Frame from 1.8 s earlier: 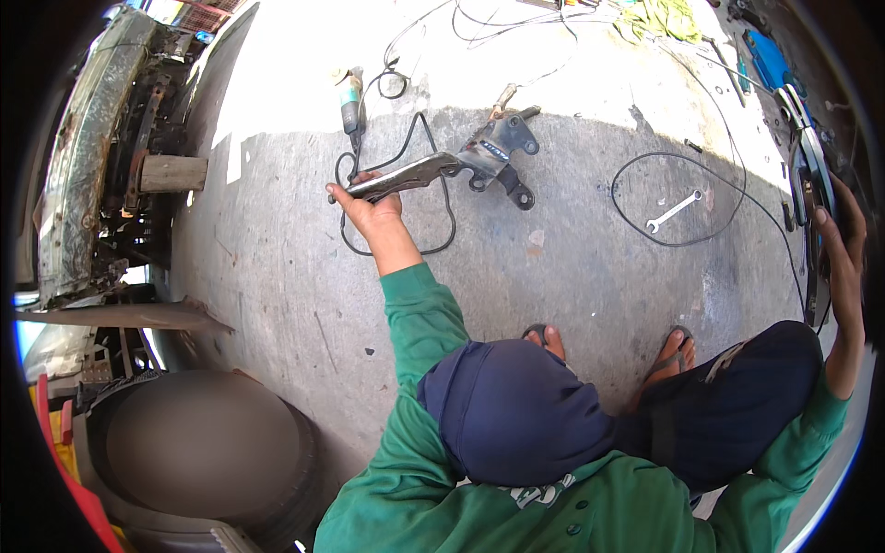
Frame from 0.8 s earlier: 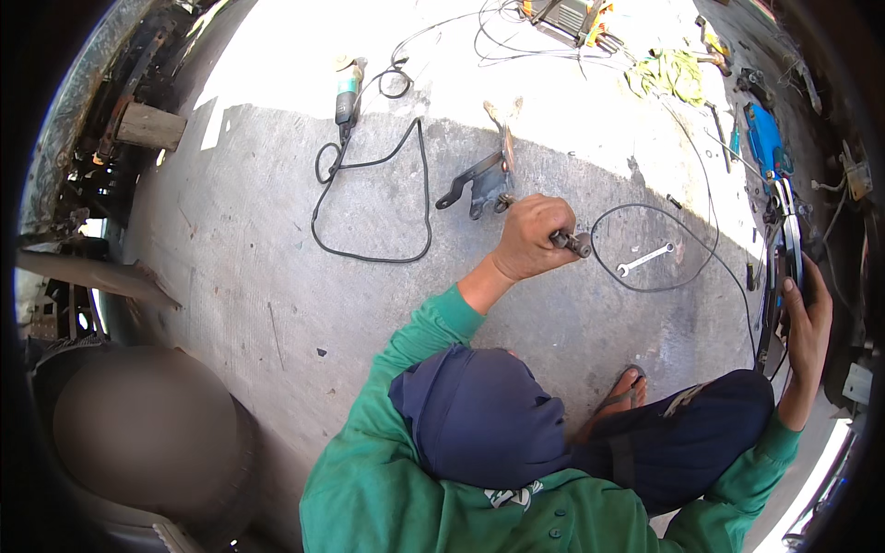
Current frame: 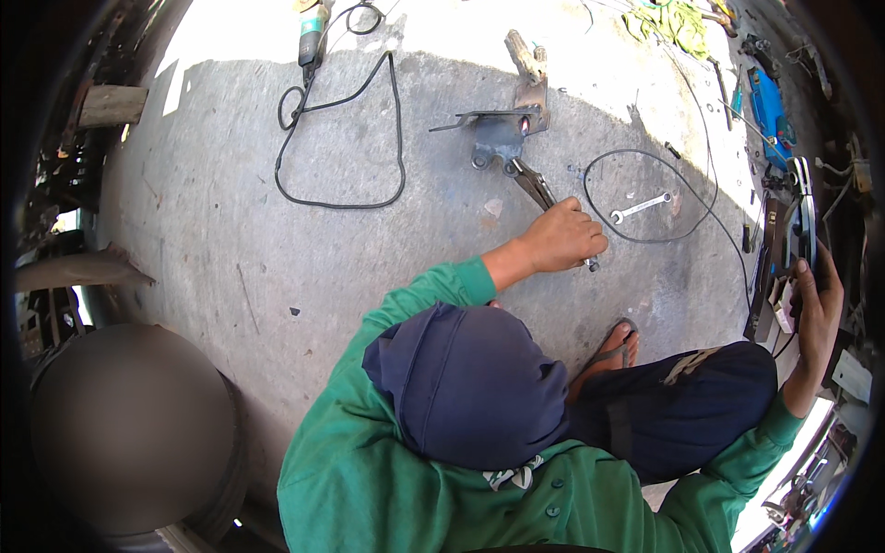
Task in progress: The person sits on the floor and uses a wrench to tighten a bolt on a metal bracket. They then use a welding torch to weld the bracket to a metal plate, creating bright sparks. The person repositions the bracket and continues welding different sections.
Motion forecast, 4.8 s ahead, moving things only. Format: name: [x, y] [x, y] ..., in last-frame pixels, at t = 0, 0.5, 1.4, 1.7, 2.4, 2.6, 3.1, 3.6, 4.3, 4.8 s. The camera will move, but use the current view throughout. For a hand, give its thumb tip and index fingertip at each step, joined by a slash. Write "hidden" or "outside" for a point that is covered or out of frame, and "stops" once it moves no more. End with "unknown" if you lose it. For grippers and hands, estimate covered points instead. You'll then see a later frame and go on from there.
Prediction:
metal bracket: [505, 127] [507, 125] [535, 126] [545, 131] [529, 123] [527, 123] [524, 124] [527, 126] [528, 125] [532, 121]
locking pliers: [545, 199] [555, 186] [585, 81] [597, 85] [568, 62] [568, 61] [560, 61] [562, 63] [566, 65] [572, 61]
welding electrode holder with rod: [801, 228] [802, 232] [784, 338] [766, 303] [720, 249] [718, 247] [667, 166] [683, 212] [646, 193] [615, 191]
left hand: [583, 254]/[586, 248] [604, 244]/[605, 228] [625, 36]/[616, 29] [626, 34]/[618, 27] [601, 11]/[597, 7] [601, 12]/[597, 8] [597, 4]/[595, 1] outside outside [592, 0]/outside
right hand: [802, 260]/[807, 239] [800, 263]/[807, 243] [777, 382]/[795, 349] [769, 353]/[786, 318] [739, 304]/[750, 260] [738, 306]/[748, 252] [701, 231]/[700, 178] [711, 266]/[713, 211] [675, 253]/[676, 193] [636, 242]/[638, 192]

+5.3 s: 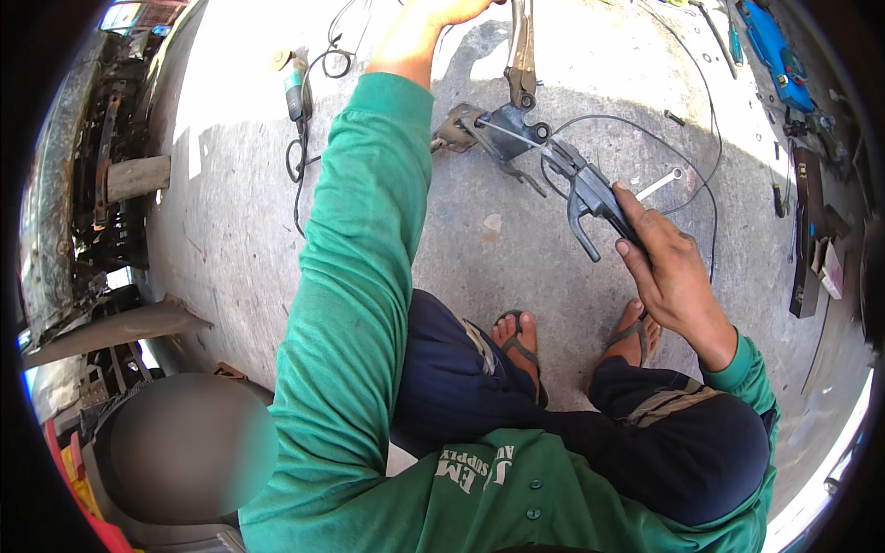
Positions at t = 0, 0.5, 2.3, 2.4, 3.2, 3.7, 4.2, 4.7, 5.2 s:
welding electrode holder with rod: [592, 192] [583, 184] [581, 199] [580, 198] [576, 187] stops
right hand: [624, 244]/[617, 185] [617, 241]/[610, 182] [612, 251]/[609, 194] [611, 250]/[607, 193] [608, 240]/[603, 186] stops

